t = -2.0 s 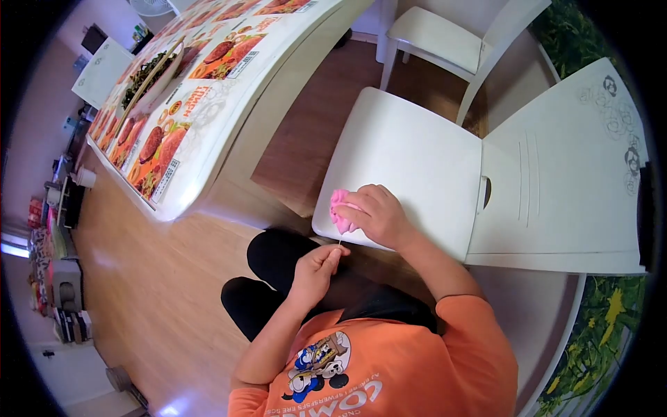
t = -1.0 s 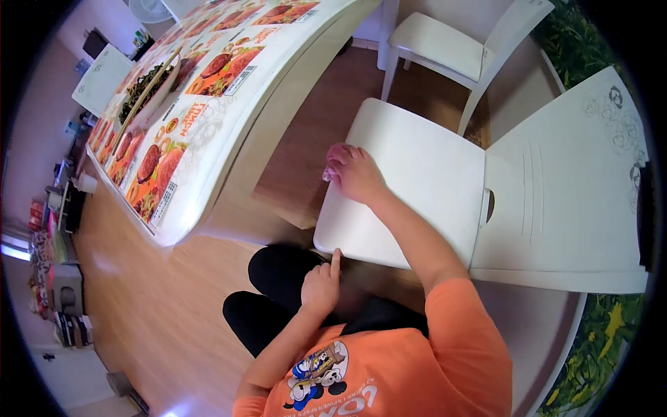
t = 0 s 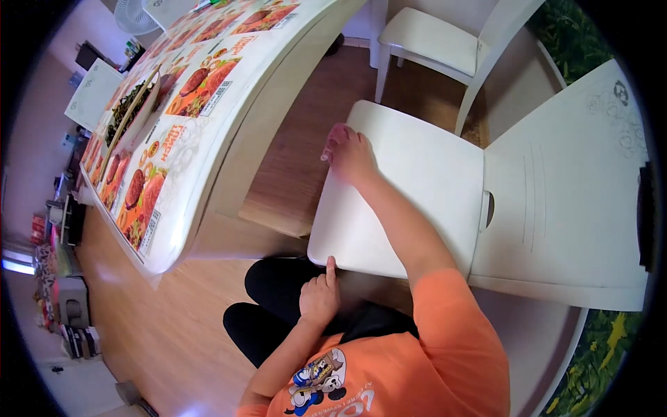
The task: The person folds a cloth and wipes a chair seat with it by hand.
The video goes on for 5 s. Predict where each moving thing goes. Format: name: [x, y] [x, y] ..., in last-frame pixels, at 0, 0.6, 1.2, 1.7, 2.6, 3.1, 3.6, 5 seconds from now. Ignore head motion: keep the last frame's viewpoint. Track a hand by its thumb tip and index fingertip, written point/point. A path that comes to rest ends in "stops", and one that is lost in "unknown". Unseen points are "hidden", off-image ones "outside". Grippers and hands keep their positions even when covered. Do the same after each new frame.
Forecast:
pink cloth: [335, 141] [343, 127] [376, 106] [447, 133] [470, 173] [471, 163] [466, 194] [403, 270]
right hand: [330, 152]/[331, 147] [338, 140]/[337, 132] [368, 115]/[372, 102] [440, 137]/[447, 130] [459, 175]/[471, 171] [458, 164]/[472, 156] [451, 200]/[466, 190] [407, 282]/[397, 267]

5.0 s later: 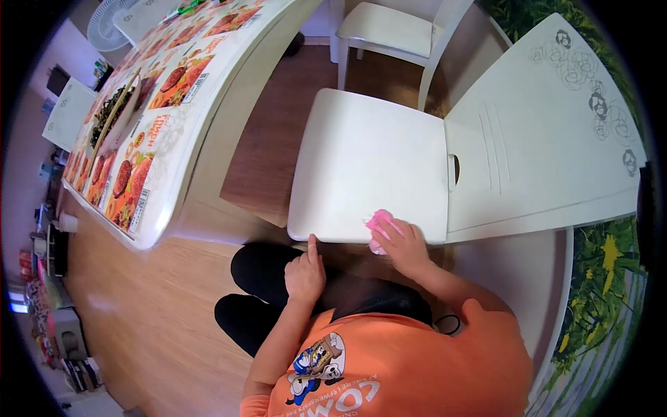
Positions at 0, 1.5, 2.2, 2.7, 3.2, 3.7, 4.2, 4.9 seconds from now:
pink cloth: [380, 229] [355, 230] [330, 220] [337, 220] stops
thin white thread: hidden hidden [320, 248] [328, 247] [340, 261] [332, 265] [341, 258] [330, 262]
left hand: [319, 258]/[308, 235] [322, 257]/[315, 255] [303, 247]/[308, 227] [301, 262]/[334, 234] [332, 268]/[324, 260] [319, 265]/[318, 271] [335, 269]/[332, 272] [325, 266]/[324, 264]
right hand: [387, 245]/[374, 230] [365, 249]/[350, 237] [336, 245]/[324, 224] [329, 254]/[327, 254] [347, 244]/[349, 253] [338, 265]/[335, 258] [343, 259]/[339, 261] [335, 272]/[335, 266]

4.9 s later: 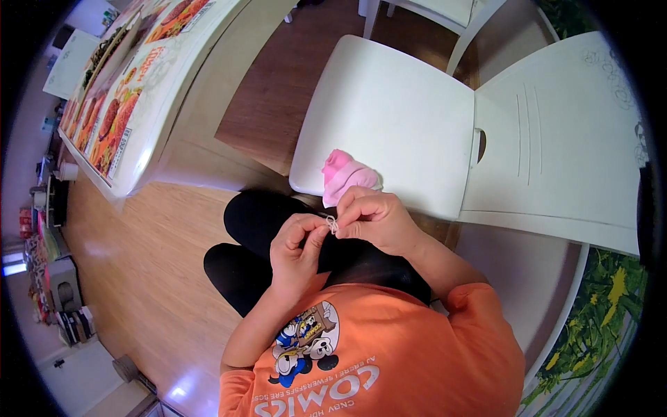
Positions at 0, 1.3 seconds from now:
left hand: [325, 227]/[325, 225] [349, 241]/[346, 227]
right hand: [336, 236]/[337, 230] [341, 232]/[355, 234]

